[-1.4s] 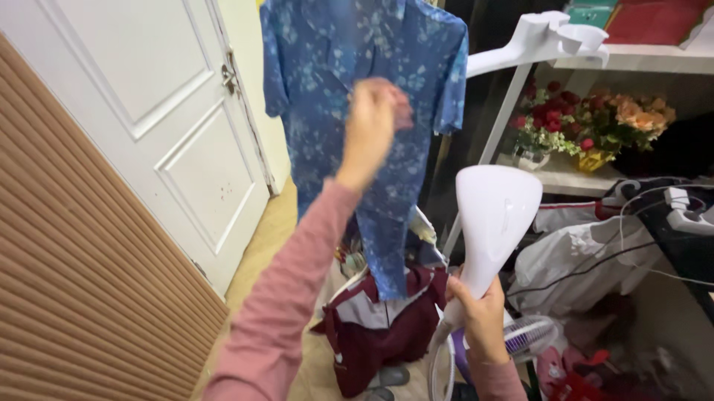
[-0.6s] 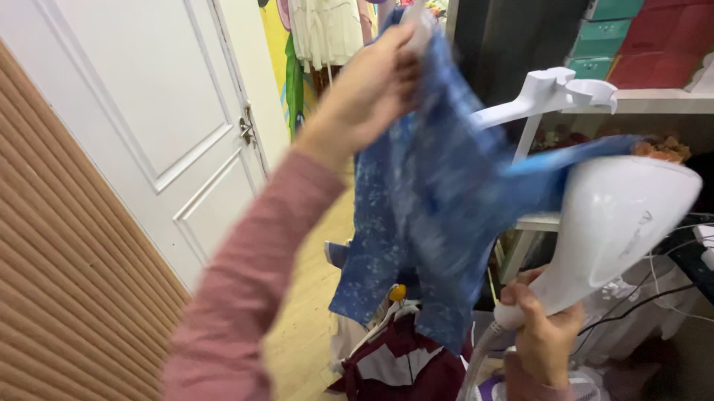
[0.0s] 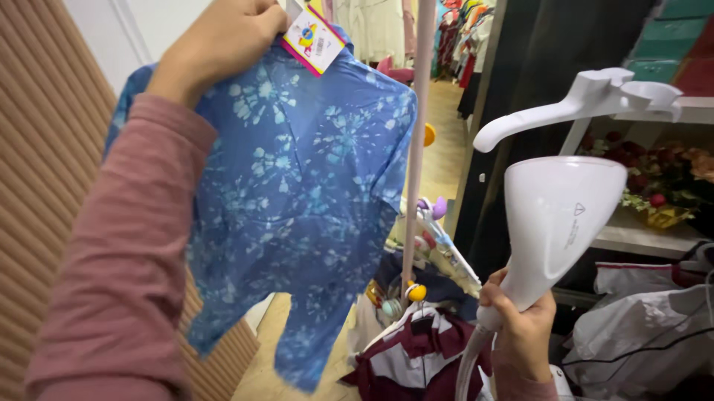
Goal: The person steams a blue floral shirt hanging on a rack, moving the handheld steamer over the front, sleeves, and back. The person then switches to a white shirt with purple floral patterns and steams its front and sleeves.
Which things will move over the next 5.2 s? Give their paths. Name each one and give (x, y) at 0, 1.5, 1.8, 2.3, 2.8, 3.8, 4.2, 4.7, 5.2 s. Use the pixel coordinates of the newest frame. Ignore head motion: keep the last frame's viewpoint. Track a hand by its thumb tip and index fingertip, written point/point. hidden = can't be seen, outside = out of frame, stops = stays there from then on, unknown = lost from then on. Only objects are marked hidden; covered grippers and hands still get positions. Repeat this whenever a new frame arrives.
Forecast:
white handheld garment steamer: (552, 228) (451, 235) (433, 222) (330, 163) (296, 138) (284, 142) (282, 141) (283, 142) (299, 154)
blue floral shirt and pants set on hanger: (288, 178) (398, 152) (372, 150) (379, 146) (352, 142) (344, 142) (344, 141) (347, 144) (350, 146)
left hand: (280, 15)/(273, 37) (347, 47)/(334, 48) (309, 121)/(313, 103) (234, 114)/(236, 116) (221, 130)/(220, 130) (208, 132)/(209, 134) (206, 129)/(207, 131) (211, 128)/(210, 131) (202, 117)/(210, 114)
right hand: (489, 291)/(498, 278) (407, 291)/(415, 284) (392, 282)/(404, 271) (336, 220)/(367, 174) (303, 199)/(325, 155) (302, 200)/(315, 153) (302, 200)/(316, 154) (305, 200)/(316, 153) (315, 208)/(327, 162)

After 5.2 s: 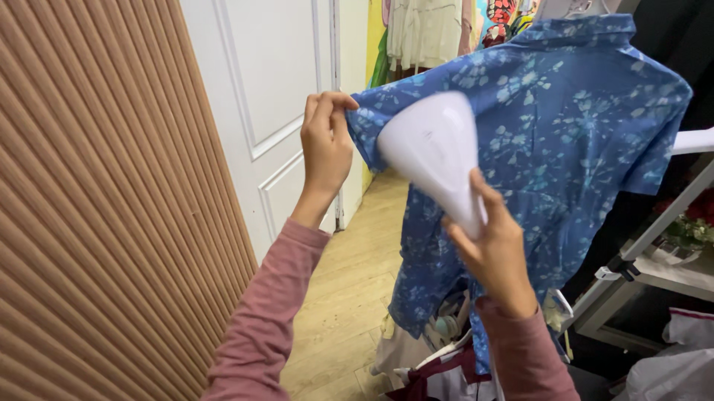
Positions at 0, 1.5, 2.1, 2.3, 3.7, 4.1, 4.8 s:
white handheld garment steamer: (441, 156) (541, 155) (534, 254) (527, 267) (471, 234) (472, 219) (476, 240)
blue floral shirt and pants set on hanger: (524, 156) (490, 172) (532, 155) (524, 154) (544, 169) (560, 178) (541, 172)
left hand: (340, 104)/(349, 101) (367, 135)/(353, 103) (414, 244)/(422, 253) (414, 254)/(435, 263) (419, 306)/(431, 296) (417, 305)/(432, 298) (417, 304)/(426, 297)
right hand: (447, 217)/(477, 169) (521, 212)/(579, 174) (509, 300)/(561, 281) (505, 316)/(555, 297) (459, 288)/(502, 256) (462, 274)/(499, 239) (468, 296)/(508, 264)

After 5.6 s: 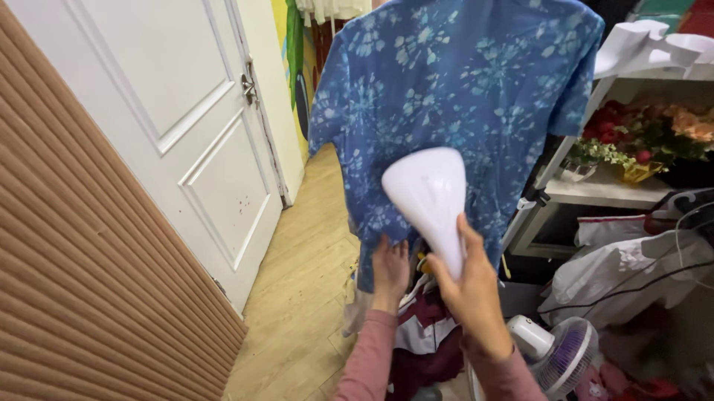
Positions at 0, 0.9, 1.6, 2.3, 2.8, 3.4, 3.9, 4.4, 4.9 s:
white handheld garment steamer: (431, 200) (449, 227) (449, 220) (440, 197) (443, 221) (460, 185) (497, 155) (479, 238) (499, 229)
blue floral shirt and pants set on hanger: (441, 117) (442, 113) (445, 113) (454, 108) (448, 115) (443, 109) (427, 113) (428, 109) (433, 111)
left hand: (381, 237)/(385, 228) (413, 227)/(428, 221) (422, 231)/(430, 223) (396, 255)/(435, 230) (391, 258)/(421, 238) (391, 260)/(402, 237) (390, 256)/(397, 236) (380, 239)/(386, 220) (491, 237)/(478, 217)
right hand: (432, 257)/(466, 218) (450, 281)/(484, 245) (449, 280)/(483, 240) (444, 257)/(475, 212) (444, 276)/(475, 234) (456, 251)/(497, 207) (489, 225)/(534, 184) (480, 286)/(510, 251) (504, 291)/(536, 248)

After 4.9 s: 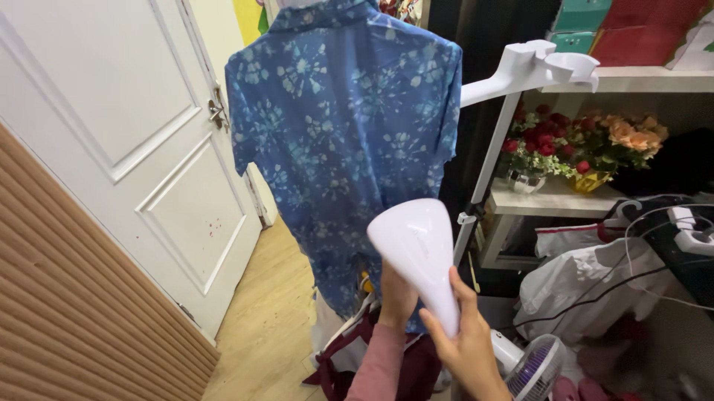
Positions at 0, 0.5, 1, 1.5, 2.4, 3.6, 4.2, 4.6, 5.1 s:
white handheld garment steamer: (419, 251) (414, 194) (411, 231) (416, 181) (409, 240) (387, 229) (397, 163) (454, 143) (466, 116)
blue floral shirt and pants set on hanger: (346, 139) (336, 139) (339, 140) (344, 137) (349, 142) (348, 138) (329, 144) (363, 139) (359, 136)
left hand: (422, 258)/(412, 238) (382, 271)/(384, 256) (381, 269)/(382, 252) (381, 272)/(387, 262) (381, 278)/(407, 261) (402, 263)/(420, 250) (399, 212)/(405, 200) (455, 186)/(451, 174) (463, 164)/(456, 153)
right hand: (425, 314)/(456, 269) (418, 256)/(448, 211) (415, 286)/(443, 244) (419, 242)/(450, 200) (416, 294)/(442, 254) (425, 278)/(429, 256) (538, 103)/(534, 100) (577, 85)/(580, 89) (578, 91)/(584, 89)

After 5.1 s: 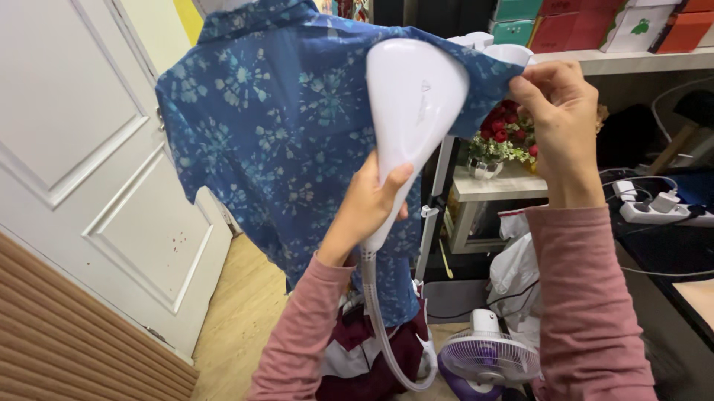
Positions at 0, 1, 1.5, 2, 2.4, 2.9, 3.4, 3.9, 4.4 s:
white handheld garment steamer: (411, 114) (436, 135) (427, 156) (422, 191) (422, 284) (392, 309) (392, 311) (380, 324) (382, 277)
blue floral shirt and pants set on hanger: (312, 139) (319, 139) (324, 140) (310, 133) (310, 133) (310, 133) (331, 154) (324, 151) (322, 147)
left hand: (410, 163)/(407, 151) (429, 180)/(428, 164) (423, 193)/(420, 183) (421, 244)/(420, 226) (348, 273)/(339, 270) (345, 274)/(346, 267) (388, 346)/(382, 334) (384, 359)/(388, 349) (404, 367)/(404, 353)
right hand: (515, 83)/(521, 80) (525, 81)/(531, 77) (520, 82)/(525, 80) (411, 270)/(418, 233) (421, 346)/(427, 324) (406, 372)/(409, 338) (398, 358)/(400, 350) (385, 367)/(397, 362) (382, 309)/(388, 309)

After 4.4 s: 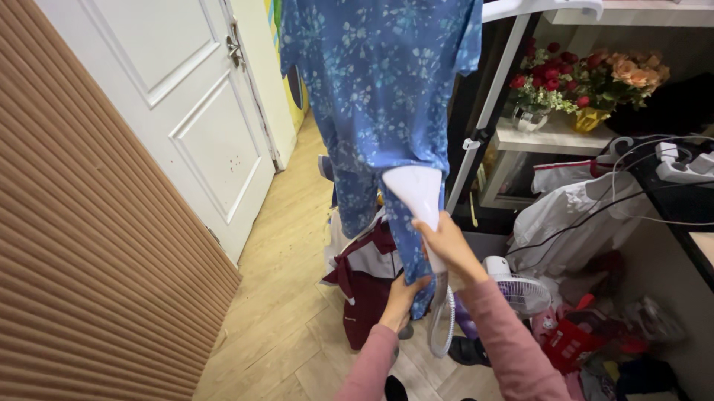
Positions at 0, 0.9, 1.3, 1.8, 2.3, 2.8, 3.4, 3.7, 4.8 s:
white handheld garment steamer: (418, 197) (426, 255) (425, 237) (418, 245) (418, 260) (416, 205) (420, 256) (421, 209) (434, 271)
blue floral shirt and pants set on hanger: (379, 72) (373, 85) (375, 91) (370, 98) (371, 94) (372, 90) (379, 94) (382, 92) (369, 85)
left hand: (426, 282)/(426, 272) (429, 284)/(432, 275) (436, 286)/(433, 278) (430, 289)/(425, 281) (402, 280)/(401, 273) (426, 311)/(426, 302) (417, 301)/(420, 291) (422, 309)/(429, 301) (391, 274)/(396, 277)
right hand: (416, 223)/(420, 226) (427, 287)/(434, 284) (426, 266)/(434, 254) (420, 275)/(426, 267) (421, 289)/(429, 288) (414, 235)/(425, 228) (420, 288)/(436, 281) (422, 238)/(435, 235) (437, 305)/(447, 300)

